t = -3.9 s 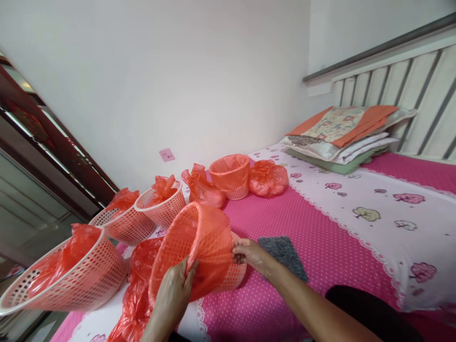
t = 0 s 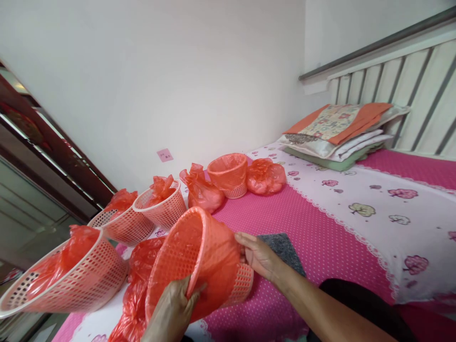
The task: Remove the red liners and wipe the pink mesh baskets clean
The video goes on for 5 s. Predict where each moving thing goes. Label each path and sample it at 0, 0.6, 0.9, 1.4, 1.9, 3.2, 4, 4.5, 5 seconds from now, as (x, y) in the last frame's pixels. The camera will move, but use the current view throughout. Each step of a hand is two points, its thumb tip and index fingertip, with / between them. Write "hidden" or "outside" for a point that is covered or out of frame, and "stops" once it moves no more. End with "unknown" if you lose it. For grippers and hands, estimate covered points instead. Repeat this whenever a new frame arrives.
pink mesh basket: (199, 265) (199, 270) (199, 276) (193, 254) (200, 252) (197, 255) (199, 261) (201, 271) (198, 275)
red plastic liner: (196, 263) (190, 270) (189, 277) (188, 257) (196, 250) (194, 254) (194, 259) (191, 271) (193, 275)
left hand: (199, 282)/(201, 291) (184, 296)/(185, 300) (175, 291)/(165, 253) (196, 253)/(196, 267) (210, 252)/(209, 265) (202, 262)/(199, 280) (195, 304)/(181, 254) (183, 256)/(182, 274) (190, 271)/(189, 286)
right hand: (236, 235)/(235, 238) (234, 269)/(227, 249) (230, 280)/(225, 258) (229, 274)/(226, 256) (229, 248)/(225, 255) (227, 259)/(235, 263) (239, 262)/(233, 251) (231, 292)/(232, 286) (223, 269)/(225, 275)

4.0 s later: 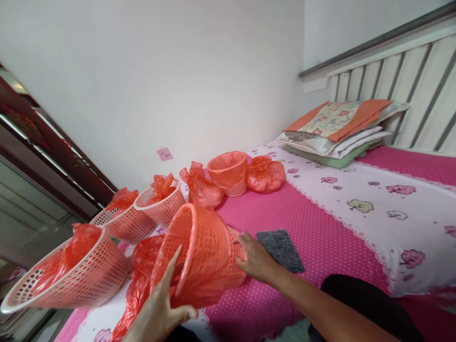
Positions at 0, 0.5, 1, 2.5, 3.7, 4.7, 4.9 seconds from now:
pink mesh basket: (199, 256) (201, 266) (199, 269) (202, 271) (201, 270) (208, 248) (208, 250)
red plastic liner: (195, 255) (192, 266) (194, 270) (199, 270) (198, 270) (206, 247) (203, 249)
left hand: (196, 297)/(182, 250) (184, 252)/(183, 269) (191, 265)/(190, 280) (189, 287)/(194, 277) (181, 293)/(188, 283) (192, 286)/(192, 278) (196, 281)/(186, 257)
right hand: (239, 257)/(233, 247) (231, 286)/(232, 280) (223, 263)/(226, 269) (240, 231)/(240, 239) (234, 250)/(240, 256) (240, 255)/(236, 233) (240, 258)/(237, 235)

